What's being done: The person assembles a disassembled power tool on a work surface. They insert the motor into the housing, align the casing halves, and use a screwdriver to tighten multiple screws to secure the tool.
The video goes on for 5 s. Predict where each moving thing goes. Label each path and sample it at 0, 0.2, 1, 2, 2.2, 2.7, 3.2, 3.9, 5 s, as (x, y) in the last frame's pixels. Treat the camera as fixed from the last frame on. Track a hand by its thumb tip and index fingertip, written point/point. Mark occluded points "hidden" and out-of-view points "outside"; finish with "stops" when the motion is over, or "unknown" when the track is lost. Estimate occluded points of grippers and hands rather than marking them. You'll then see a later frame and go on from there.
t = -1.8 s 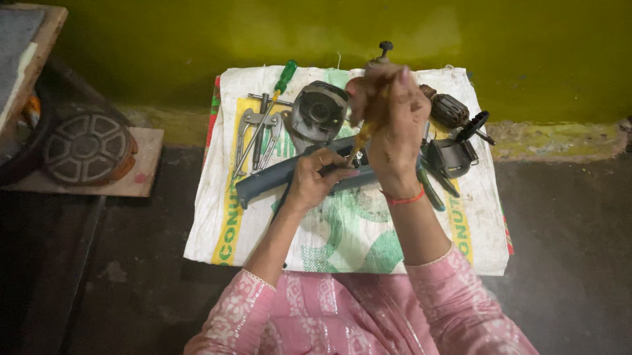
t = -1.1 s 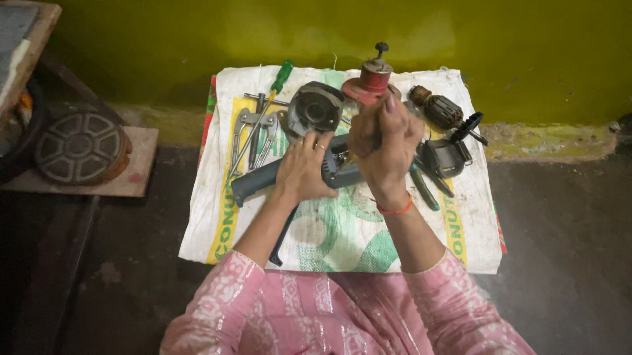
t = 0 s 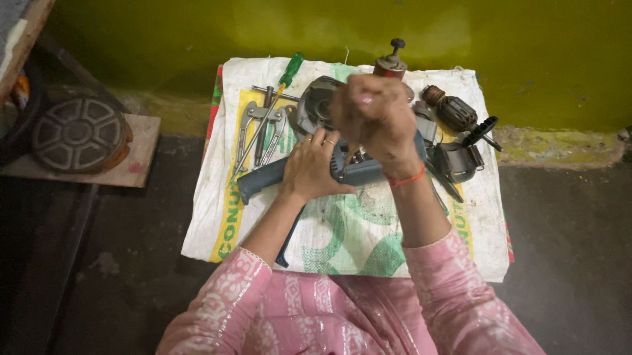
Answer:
yellow-handled screwdriver: (359, 140) (371, 125) (361, 141) (402, 180) (382, 188) (372, 201) (375, 196) hidden (402, 184)
blue-grey power tool housing: (334, 166) (335, 163) (332, 165) (337, 163) (335, 161) (334, 165) (336, 166) (338, 168) (354, 174)
left hand: (352, 194)/(334, 135) (353, 193)/(336, 129) (349, 192)/(336, 131) (342, 193)/(330, 132) (342, 193)/(331, 131) (344, 196)/(331, 132) (351, 193)/(330, 133) (328, 199)/(307, 160) (347, 223)/(330, 170)
right hand: (365, 97)/(365, 121) (399, 64)/(391, 62) (381, 91)/(364, 99) (449, 169)/(445, 170) (421, 177)/(422, 183) (402, 181)/(405, 181) (401, 176)/(405, 173) (434, 178)/(415, 189) (429, 173)/(412, 186)

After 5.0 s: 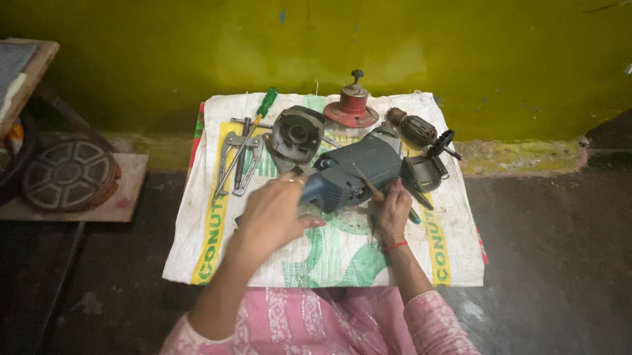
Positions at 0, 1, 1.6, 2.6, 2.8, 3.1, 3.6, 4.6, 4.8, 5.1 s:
yellow-handled screwdriver: (376, 193) (384, 196) (381, 196) (358, 215) (353, 207) (322, 148) (315, 125) (339, 132) (339, 133) (363, 138)
blue-grey power tool housing: (328, 185) (313, 178) (315, 183) stops
left hand: (320, 226)/(302, 180) (286, 202)/(270, 177) (312, 217)/(289, 160) (347, 221)/(346, 216) (341, 212)/(340, 208) (327, 167)/(329, 153) (330, 138)/(326, 129) (348, 143)/(342, 139) (349, 143)/(344, 142) (358, 155)/(361, 150)

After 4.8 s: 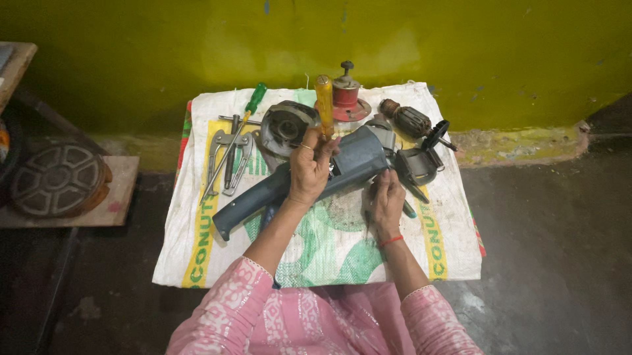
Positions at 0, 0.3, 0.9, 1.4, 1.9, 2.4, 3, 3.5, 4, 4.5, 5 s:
yellow-handled screwdriver: (327, 128) (353, 133) (348, 133) (345, 132) (342, 132) (340, 132) (343, 132) (343, 132) (343, 127) stops
left hand: (338, 139)/(332, 137) (348, 150)/(350, 146) (344, 155)/(345, 150) (346, 156)/(346, 151) (346, 155)/(347, 152) (346, 155)/(346, 152) (347, 155)/(346, 153) (347, 154)/(344, 153) (344, 152)/(348, 149) stops
right hand: (387, 171)/(378, 184) (388, 172)/(379, 185) (389, 109)/(381, 99) (365, 69)/(360, 95) (377, 70)/(366, 97) (375, 70)/(368, 98) (370, 74)/(366, 101) (363, 67)/(362, 97) (351, 70)/(351, 97) (359, 55)/(361, 84) (374, 52)/(375, 82)

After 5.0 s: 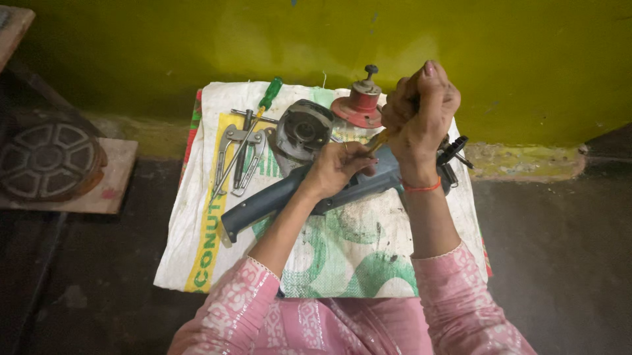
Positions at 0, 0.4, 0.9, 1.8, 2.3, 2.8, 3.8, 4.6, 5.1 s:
yellow-handled screwdriver: (378, 140) (375, 141) (371, 139) (372, 141) (367, 143) (374, 138) (344, 109) (330, 151) (310, 154)
left hand: (370, 161)/(373, 160) (371, 162)/(372, 162) (368, 160)/(370, 160) (366, 161)/(369, 162) (364, 161)/(367, 153) (368, 163)/(365, 163) (351, 143)/(358, 144) (310, 164)/(308, 159) (288, 163)/(285, 159)
right hand: (429, 65)/(423, 97) (411, 68)/(409, 98) (411, 73)/(408, 101) (401, 82)/(407, 106) (389, 77)/(398, 104) (411, 62)/(400, 99) (443, 149)/(433, 142) (398, 205)/(398, 201) (397, 206)/(396, 201)

